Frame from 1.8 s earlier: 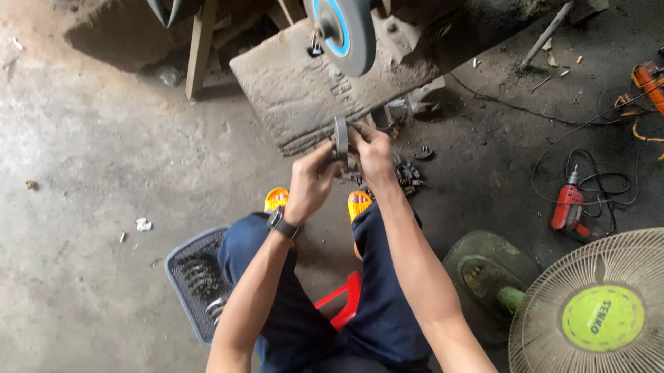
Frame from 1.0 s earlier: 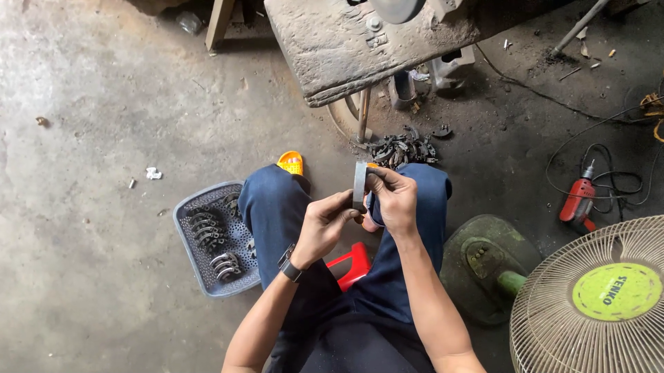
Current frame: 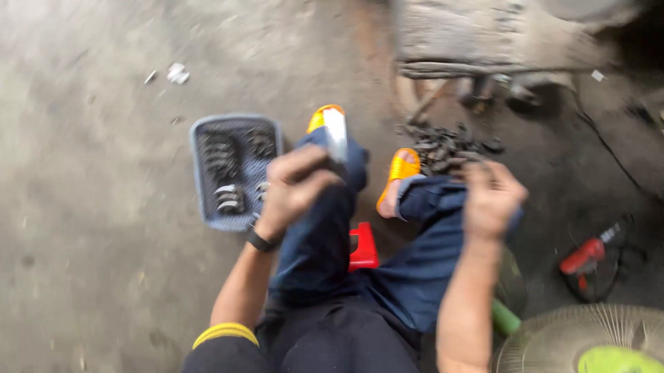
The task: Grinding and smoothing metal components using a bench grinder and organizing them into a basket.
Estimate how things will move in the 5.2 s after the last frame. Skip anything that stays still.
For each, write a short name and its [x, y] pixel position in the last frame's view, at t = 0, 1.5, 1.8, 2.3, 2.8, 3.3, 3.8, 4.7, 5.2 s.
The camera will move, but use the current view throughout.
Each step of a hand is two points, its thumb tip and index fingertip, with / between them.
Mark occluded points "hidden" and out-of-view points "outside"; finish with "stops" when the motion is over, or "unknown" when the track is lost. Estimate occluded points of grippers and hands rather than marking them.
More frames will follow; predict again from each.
curved metal brake shoe with pale lining: hidden hidden hidden hidden [461, 176] [544, 182] [576, 62] [536, 12] [541, 8]
small metal rod tool: [469, 157] [513, 130] [514, 187] [460, 196] hidden hidden hidden hidden hidden
left hand: [340, 175]/[335, 160] [267, 164]/[255, 160] [271, 178]/[269, 169] [273, 157]/[271, 155] unknown
right hand: [468, 164]/[465, 166] [506, 135]/[504, 129] [503, 185]/[506, 185] [459, 194]/[461, 194] [457, 181]/[458, 185] [539, 181]/[547, 178] [572, 64]/[571, 59] [542, 18]/[538, 17] [552, 14]/[546, 14]

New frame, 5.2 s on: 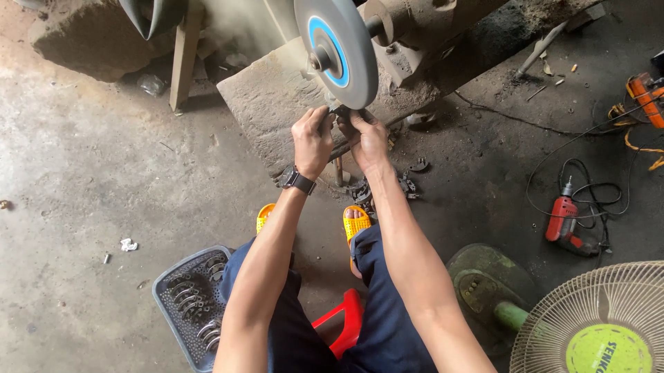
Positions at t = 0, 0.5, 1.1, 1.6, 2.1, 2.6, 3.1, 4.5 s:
curved metal brake shoe with pale lining: [338, 110] [340, 108] [330, 110] [333, 108] [332, 110] [332, 110] [320, 113] [326, 110]
left hand: [331, 114]/[332, 113] [334, 114]/[334, 114] [324, 121]/[325, 126] [326, 118]/[326, 127] [326, 122]/[325, 131] [325, 128]/[324, 137] [312, 132]/[311, 137] [320, 125]/[318, 132]
right hand: [351, 107]/[351, 106] [352, 107]/[353, 106] [342, 108]/[343, 106] [345, 107]/[345, 108] [344, 108]/[344, 109] [339, 108]/[341, 111] [326, 113]/[326, 113] [336, 110]/[335, 109]

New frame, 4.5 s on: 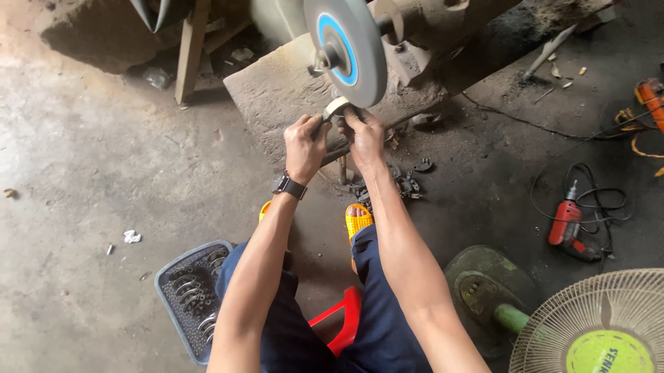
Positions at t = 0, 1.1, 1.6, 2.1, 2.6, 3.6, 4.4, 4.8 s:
left hand: [328, 122]/[326, 129] [333, 122]/[331, 127] [328, 128]/[326, 134] [334, 123]/[332, 129] [318, 129]/[315, 132] [329, 123]/[328, 128] [341, 115]/[340, 118] [335, 114]/[334, 116]
right hand: [345, 107]/[343, 106] [351, 104]/[348, 104] [346, 108]/[344, 109] [353, 105]/[349, 105] [335, 109]/[331, 107] [350, 106]/[347, 106] [361, 108]/[360, 107] [356, 105]/[355, 104]

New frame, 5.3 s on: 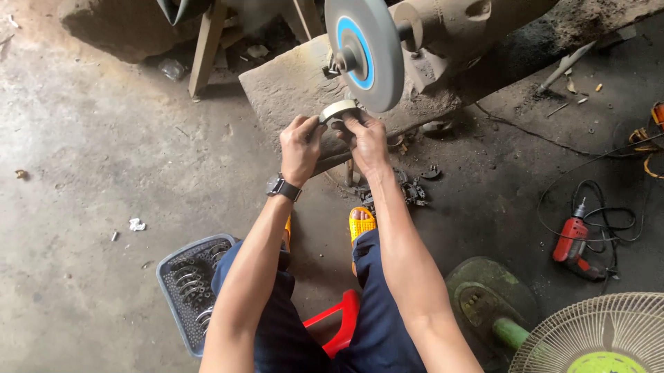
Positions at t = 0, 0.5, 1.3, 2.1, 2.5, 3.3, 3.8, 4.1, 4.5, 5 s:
curved metal brake shoe with pale lining: [337, 109] [355, 111] [341, 109] [345, 112] [341, 115] [377, 113] [369, 114] [368, 115] [375, 117] [365, 117]
left hand: [324, 125]/[323, 126] [349, 121]/[348, 123] [331, 128]/[329, 132] [335, 133]/[332, 136] [330, 132]/[327, 135] [367, 116]/[366, 119] [362, 115]/[364, 119] [361, 117]/[362, 119] [369, 118]/[368, 122] [359, 124]/[358, 123]
right hand: [344, 113]/[344, 110] [370, 112]/[369, 110] [349, 111]/[349, 111] [354, 113]/[350, 112] [349, 116]/[346, 113] [391, 111]/[390, 112] [387, 109]/[386, 110] [386, 111]/[384, 111] [393, 108]/[391, 109] [383, 114]/[382, 114]

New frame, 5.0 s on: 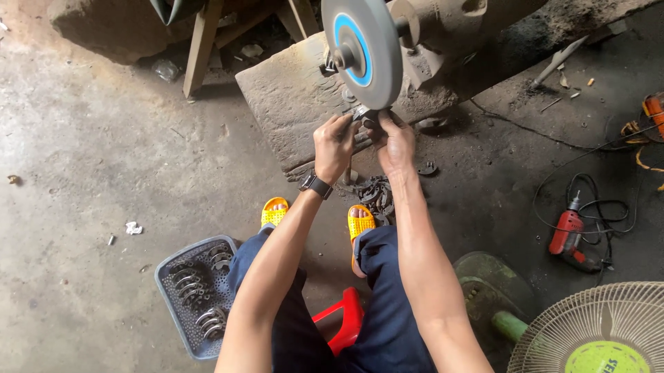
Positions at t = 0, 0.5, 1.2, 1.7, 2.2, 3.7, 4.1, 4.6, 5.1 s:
curved metal brake shoe with pale lining: [363, 113] [379, 110] [355, 115] [365, 117] [364, 114] [362, 112] [349, 111] [301, 161] [128, 326]
left hand: [358, 120]/[356, 120] [365, 110]/[367, 110] [350, 135]/[353, 132] [344, 127]/[349, 126] [350, 124]/[352, 120] [348, 123]/[351, 127] [337, 134]/[341, 139] [302, 189]/[302, 176] [147, 325]/[147, 331]
right hand: [381, 110]/[380, 110] [392, 111]/[386, 115] [371, 109]/[366, 111] [369, 119]/[367, 117] [373, 112]/[372, 111] [377, 115]/[373, 116] [360, 111]/[358, 112] [336, 157]/[337, 158] [347, 205]/[347, 204]

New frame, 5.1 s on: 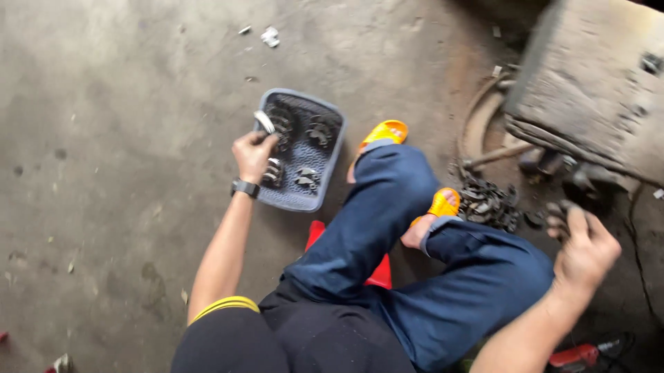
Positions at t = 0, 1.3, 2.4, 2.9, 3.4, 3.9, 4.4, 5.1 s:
curved metal brake shoe with pale lining: [265, 122] [271, 141] hidden hidden hidden hidden hidden hidden
dark curved metal brake shoe: hidden hidden hidden [508, 249] [626, 242] outside outside outside
small metal rod tool: [560, 208] [542, 193] hidden hidden hidden hidden hidden hidden
right hand: [574, 206]/[567, 204] [545, 193]/[540, 191] [504, 256]/[508, 259] [501, 248]/[500, 252] [628, 242]/[624, 239] outside outside outside

